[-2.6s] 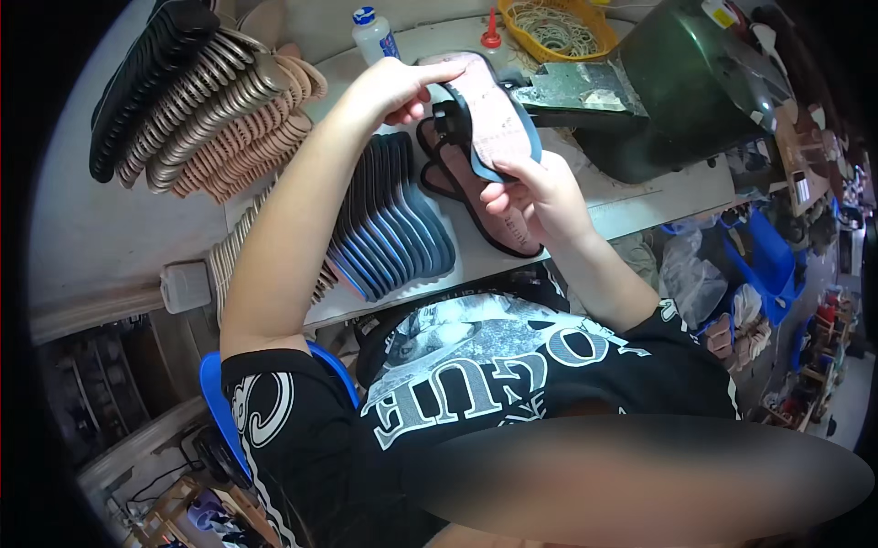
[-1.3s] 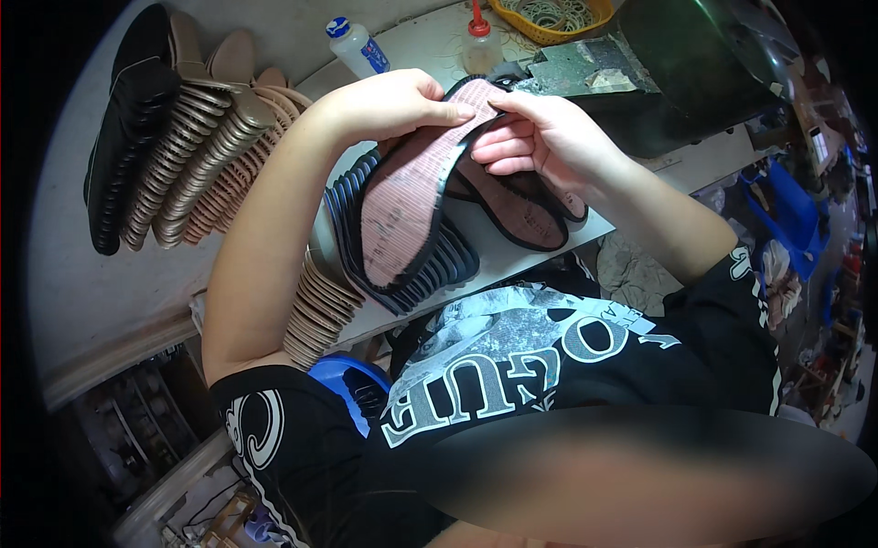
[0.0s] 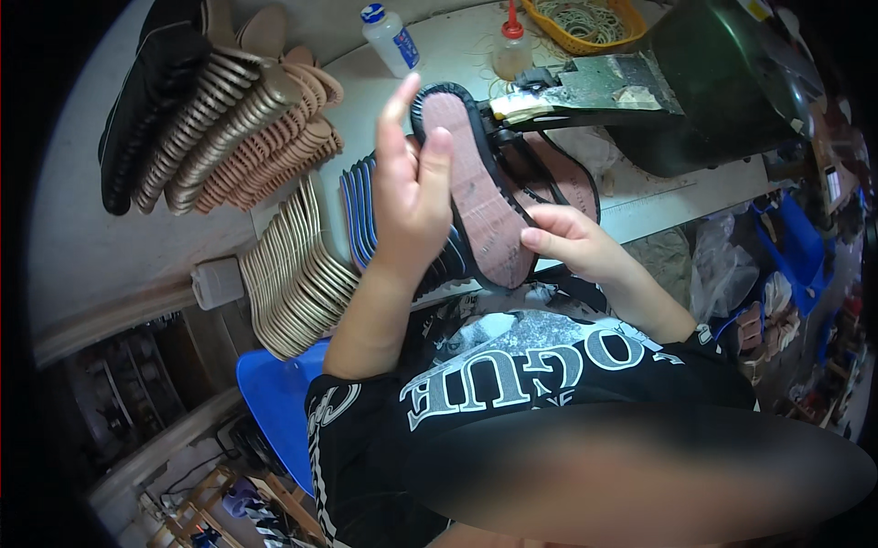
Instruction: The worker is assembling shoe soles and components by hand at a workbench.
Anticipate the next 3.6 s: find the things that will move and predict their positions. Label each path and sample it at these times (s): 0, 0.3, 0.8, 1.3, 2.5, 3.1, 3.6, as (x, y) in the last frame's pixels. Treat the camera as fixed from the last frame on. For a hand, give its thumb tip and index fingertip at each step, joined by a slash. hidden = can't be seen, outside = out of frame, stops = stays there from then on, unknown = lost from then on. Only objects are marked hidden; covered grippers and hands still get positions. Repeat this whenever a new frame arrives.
pink insole with black edging: (473, 189) (491, 230) (497, 206) (516, 217) stops
pink insole with black edging: (463, 242) (463, 242) (463, 242) (455, 238) (498, 312) (476, 261) (441, 260)
left hand: (443, 136)/(414, 89) (463, 184)/(424, 143) (458, 223)/(433, 192) (460, 232)/(440, 210) (463, 216)/(482, 195) (478, 212)/(469, 194) (445, 162)/(429, 145)
right hand: (523, 236)/(511, 246) (543, 238)/(525, 239) (521, 226)/(518, 195) (480, 244)/(483, 236) (595, 259)/(566, 270) (500, 244)/(517, 245) (526, 295)/(518, 250)

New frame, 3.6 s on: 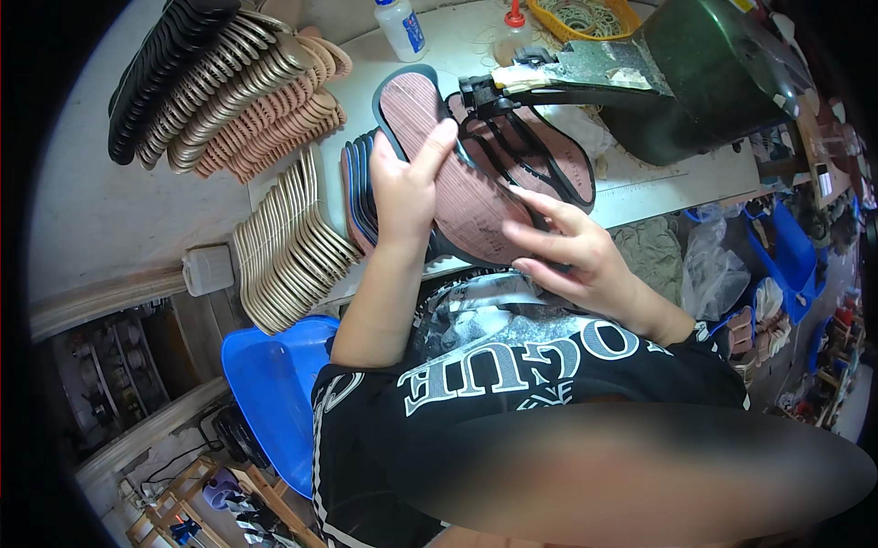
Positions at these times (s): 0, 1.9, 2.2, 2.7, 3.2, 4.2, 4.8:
pink insole with black edging: (450, 175) (484, 82) (467, 76) (453, 87) (435, 83) (503, 132) (510, 96)
left hand: (450, 126)/(435, 112) (487, 72)/(479, 65) (488, 68)/(472, 70) (466, 73)/(456, 73) (455, 67)/(445, 72) (485, 98)/(465, 108) (476, 56)/(447, 77)
right hand: (525, 261)/(518, 212) (523, 87)/(494, 97) (528, 74)/(495, 91) (518, 71)/(488, 85) (505, 73)/(475, 78) (499, 111)/(488, 119) (527, 148)/(504, 173)

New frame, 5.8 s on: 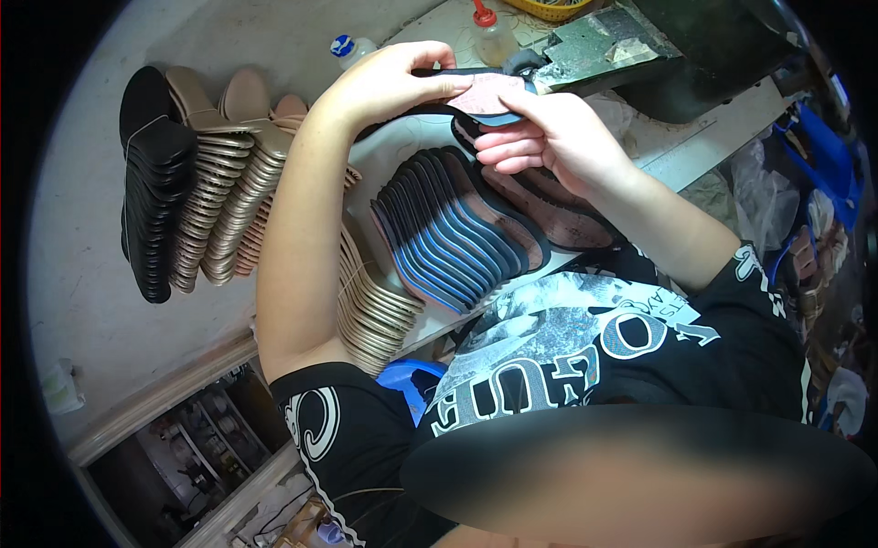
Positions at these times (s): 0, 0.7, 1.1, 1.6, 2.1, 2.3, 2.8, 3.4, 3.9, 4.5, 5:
pink insole with black edging: (446, 99) (487, 198) (568, 145) (499, 136) (487, 278) (498, 304) (509, 304) (500, 289) (513, 286) (505, 240) (525, 130)
left hand: (463, 87)/(444, 84) (484, 120)/(461, 143) (492, 94)/(458, 141) (425, 65)/(425, 98) (393, 197)/(468, 182) (427, 221)/(493, 209) (531, 256)/(512, 225) (440, 250)/(493, 222) (481, 250)/(500, 209) (414, 173)/(451, 168) (462, 52)/(437, 75)
right hand: (510, 88)/(486, 119) (516, 97)/(501, 137) (588, 158)/(572, 176) (518, 130)/(509, 144) (553, 249)/(540, 236) (548, 255)/(541, 224) (537, 245)/(536, 232) (546, 195)/(557, 192) (536, 234)/(541, 228) (554, 223)/(534, 211) (564, 151)/(544, 150)

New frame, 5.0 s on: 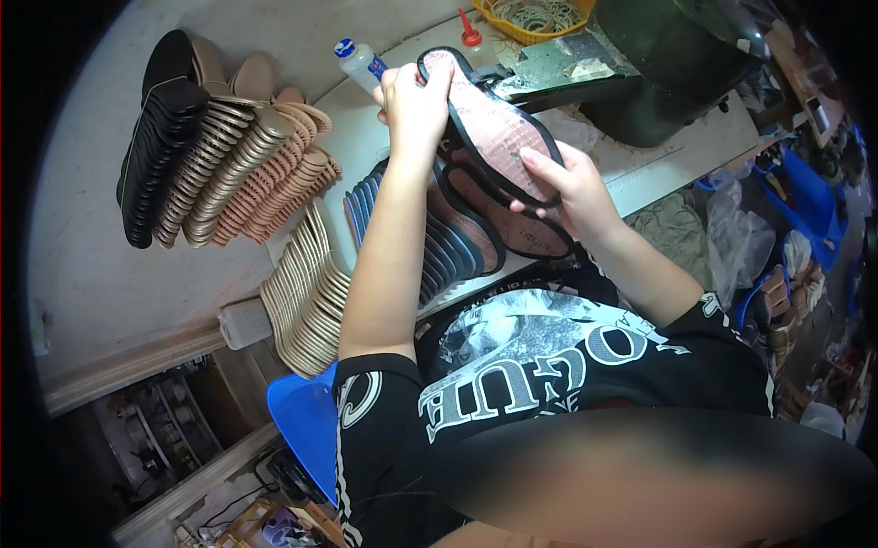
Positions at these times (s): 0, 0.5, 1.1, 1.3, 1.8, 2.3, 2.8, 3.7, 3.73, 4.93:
pink insole with black edging: (491, 129) (514, 227) (462, 200) (462, 200) (462, 200) hidden hidden hidden hidden hidden
pink insole with black edging: (464, 222) (464, 222) (449, 214) (441, 222) (449, 243) (476, 249) (472, 234) (470, 248) (467, 248) (483, 129)
left hand: (452, 66)/(427, 86) (399, 218)/(400, 224) (449, 232)/(434, 226) (428, 234)/(414, 228) (372, 230)/(368, 212) (467, 218)/(481, 208) (496, 228)/(470, 190) (481, 225)/(471, 185) (481, 221)/(468, 184) (445, 63)/(432, 78)
right hand: (528, 155)/(512, 156) (568, 260)/(557, 257) (478, 242)/(474, 214) (470, 242)/(471, 227) (508, 281)/(495, 248) (482, 267)/(496, 273) (470, 286)/(479, 280) (493, 260)/(495, 274) (491, 259)/(496, 272) (515, 177)/(495, 191)

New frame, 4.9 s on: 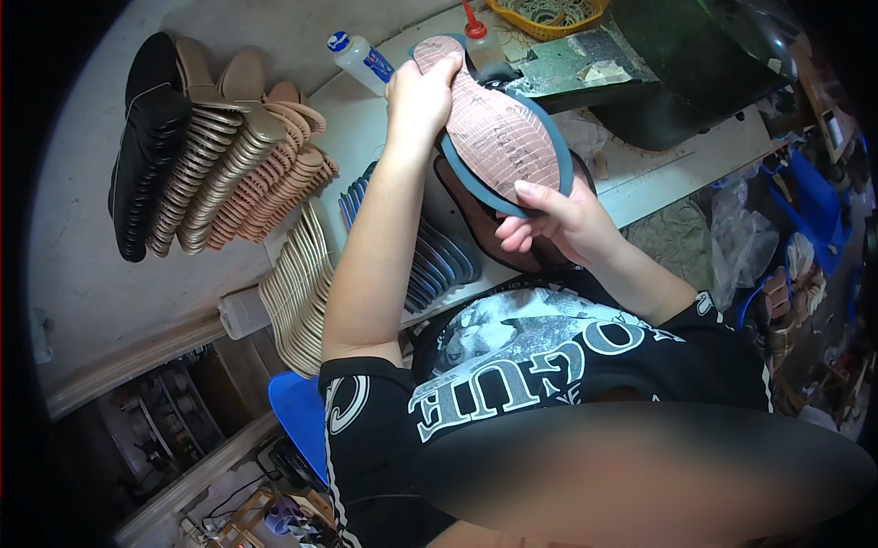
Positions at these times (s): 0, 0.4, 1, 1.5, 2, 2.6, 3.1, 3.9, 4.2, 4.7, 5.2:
pink insole with black edging: (491, 130) (476, 123) (449, 114) (433, 126) (417, 158) (490, 168) (484, 143) (462, 96) (432, 94) (406, 154) (508, 189)
left hand: (452, 56)/(437, 70) (432, 53)/(405, 66) (460, 104)/(445, 91) (448, 94)/(434, 103) (439, 103)/(419, 122) (458, 105)/(446, 156) (451, 98)/(422, 122) (460, 87)/(451, 61) (449, 95)/(427, 84) (451, 113)/(442, 124) (474, 108)/(440, 152)
right hand: (524, 187)/(503, 198) (512, 160)/(490, 175) (485, 119)/(463, 134) (482, 98)/(458, 120) (477, 93)/(452, 116) (489, 176)/(478, 180) (507, 197)/(495, 210) (477, 116)/(456, 141) (482, 102)/(455, 130) (486, 96)/(465, 128) (521, 116)/(504, 151)

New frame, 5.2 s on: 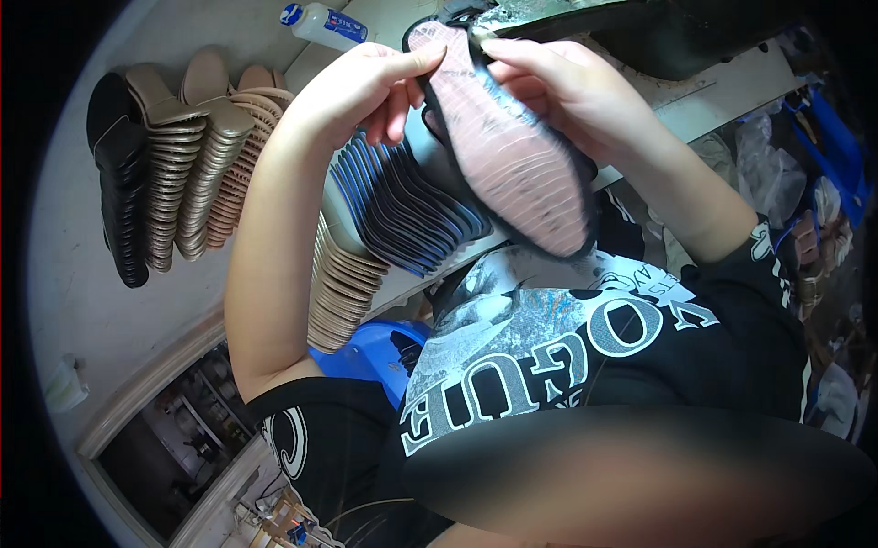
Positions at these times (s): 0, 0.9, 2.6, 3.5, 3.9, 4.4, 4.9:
pink insole with black edging: (497, 137) (451, 150) (417, 220) stops
left hand: (443, 51)/(414, 107) (359, 107)/(375, 130) (447, 263)/(443, 241) (450, 247)/(434, 248) (452, 247)/(441, 238) (390, 260)/(385, 255) (327, 295)/(344, 301)
right hand: (495, 51)/(485, 95) (499, 164)/(507, 176) (476, 263)/(461, 228) (479, 262)/(462, 250) (494, 257)/(475, 213) (451, 234)/(438, 200) (455, 185)/(457, 162)

